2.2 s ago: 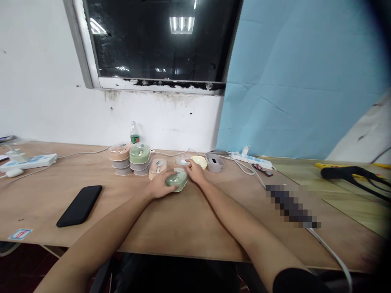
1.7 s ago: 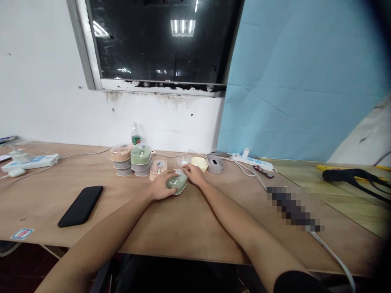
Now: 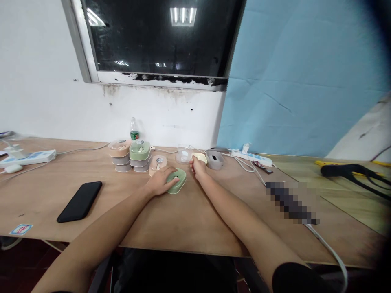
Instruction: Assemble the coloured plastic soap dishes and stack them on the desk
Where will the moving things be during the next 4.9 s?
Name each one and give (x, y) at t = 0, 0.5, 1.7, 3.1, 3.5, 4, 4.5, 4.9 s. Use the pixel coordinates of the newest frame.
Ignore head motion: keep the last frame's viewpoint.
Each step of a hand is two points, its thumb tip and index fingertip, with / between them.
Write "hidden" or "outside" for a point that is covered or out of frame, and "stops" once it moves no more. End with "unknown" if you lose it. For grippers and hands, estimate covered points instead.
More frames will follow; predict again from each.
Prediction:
green soap dish shell: (177, 181) (176, 180) (177, 178) (166, 158) (174, 165) (175, 164) (175, 162) (170, 160)
cream soap dish tray: hidden hidden hidden (189, 154) (196, 154) (199, 155) stops
left hand: (178, 179)/(179, 171) (179, 184)/(179, 174) (180, 192)/(178, 172) (166, 165)/(169, 160) (176, 177)/(176, 168) (175, 177)/(176, 168) (172, 173)/(176, 167) (168, 168)/(170, 157)
right hand: (193, 156)/(189, 161) (185, 161)/(184, 163) (184, 164)/(183, 157) (198, 159)/(198, 164) (202, 161)/(201, 162) (203, 161)/(202, 161) (199, 160)/(198, 162) (177, 176)/(178, 167)

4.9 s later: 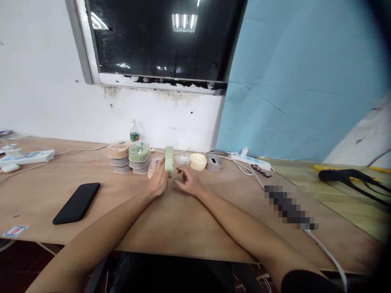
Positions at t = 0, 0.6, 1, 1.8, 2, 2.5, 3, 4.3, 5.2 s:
green soap dish shell: (169, 161) (219, 146) (214, 156) stops
peach soap dish shell: (155, 167) (158, 165) (166, 171) (166, 171) (166, 172) (167, 175) (166, 177) (168, 171) (165, 162)
clear plastic lid: hidden (158, 162) (166, 167) (166, 168) (166, 168) (166, 159) (166, 153) (181, 158) (183, 157)
left hand: (167, 170)/(169, 159) (171, 180)/(167, 167) (174, 179)/(173, 171) (171, 180)/(166, 167) (171, 178)/(166, 166) (170, 170)/(165, 155) (171, 172)/(165, 157) (172, 178)/(167, 169) (163, 163)/(166, 168)
right hand: (176, 178)/(177, 168) (218, 159)/(216, 155) (214, 162)/(213, 159) (213, 161)/(212, 157) (209, 161)/(208, 158) (183, 174)/(180, 168) (170, 170)/(165, 166) (185, 162)/(182, 156) (196, 163)/(198, 159)

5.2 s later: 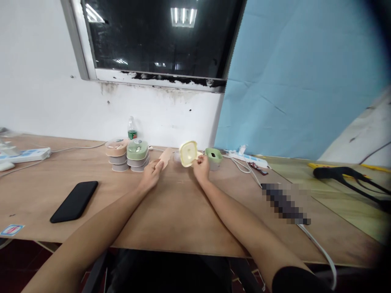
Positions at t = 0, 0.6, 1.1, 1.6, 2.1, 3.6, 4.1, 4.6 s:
peach soap dish shell: (164, 160) (172, 162) (173, 165) (174, 165) (173, 165) (225, 143) (220, 147) (214, 151)
green soap dish shell: (137, 150) (137, 150) (137, 150) (137, 150) (137, 150) (140, 149) (139, 149) (153, 153)
cream soap dish tray: (188, 153) (198, 152) (195, 156) stops
clear plastic lid: (137, 146) (137, 146) (137, 146) (137, 146) (137, 146) (140, 144) (140, 145) (154, 149)
left hand: (162, 161)/(165, 166) (169, 169)/(172, 166) (171, 172)/(173, 166) (172, 174)/(174, 166) (172, 174)/(174, 167) (150, 156)/(144, 147) (143, 154)/(135, 144) (156, 160)/(150, 150)
right hand: (195, 161)/(197, 157) (205, 160)/(206, 158) (198, 157)/(198, 156) (201, 159)/(199, 155) (196, 159)/(193, 157) (223, 153)/(223, 150) unknown

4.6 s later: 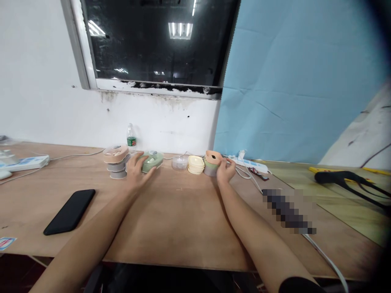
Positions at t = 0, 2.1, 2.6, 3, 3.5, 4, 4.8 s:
green soap dish shell: (152, 161) (168, 185) (169, 185) (169, 185) (170, 185) (167, 181) (166, 173)
clear plastic lid: (152, 157) (180, 157) stops
left hand: (154, 168)/(149, 157) (169, 184)/(168, 175) (171, 192)/(170, 179) (170, 195)/(170, 179) (171, 195)/(169, 179) (169, 189)/(166, 175) (165, 178)/(162, 169)
right hand: (224, 159)/(225, 158) (193, 160)/(187, 165) (181, 169)/(181, 169) unknown

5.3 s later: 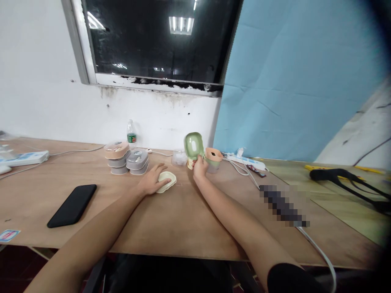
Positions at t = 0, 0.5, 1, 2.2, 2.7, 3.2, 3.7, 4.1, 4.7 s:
green soap dish shell: (195, 155) (220, 141) (214, 148) (214, 151) stops
grey soap dish shell: (137, 159) (137, 159) (137, 159) (137, 159) (137, 159) (137, 159) (138, 159) (141, 159) (155, 162)
cream soap dish tray: (166, 181) (167, 181) (167, 181) (167, 171) (193, 151) (196, 159) stops
clear plastic lid: (137, 155) (137, 155) (137, 155) (137, 155) (137, 155) (137, 155) (139, 155) (142, 155) (155, 158)
left hand: (169, 180)/(168, 167) (170, 181)/(169, 173) (170, 182)/(170, 175) (169, 180)/(167, 167) (163, 171)/(162, 160) (161, 169)/(160, 163) (149, 164)/(145, 155) (150, 165)/(146, 156) (159, 170)/(156, 160)

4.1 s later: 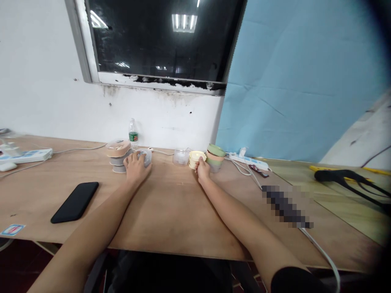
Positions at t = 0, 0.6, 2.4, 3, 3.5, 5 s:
grey soap dish shell: (142, 158) (156, 161) (169, 179) (170, 179) (167, 170) (170, 170)
clear plastic lid: (143, 154) (156, 157) (181, 155) stops
left hand: (151, 164)/(147, 156) (160, 169)/(157, 159) (172, 179)/(170, 172) (171, 190)/(169, 172) (170, 177)/(164, 166) (172, 180)/(168, 166)
right hand: (201, 157)/(197, 164) (195, 162)/(194, 163) (190, 151)/(188, 155) (189, 164)/(188, 168) (180, 171)/(177, 167) (202, 159)/(199, 161)

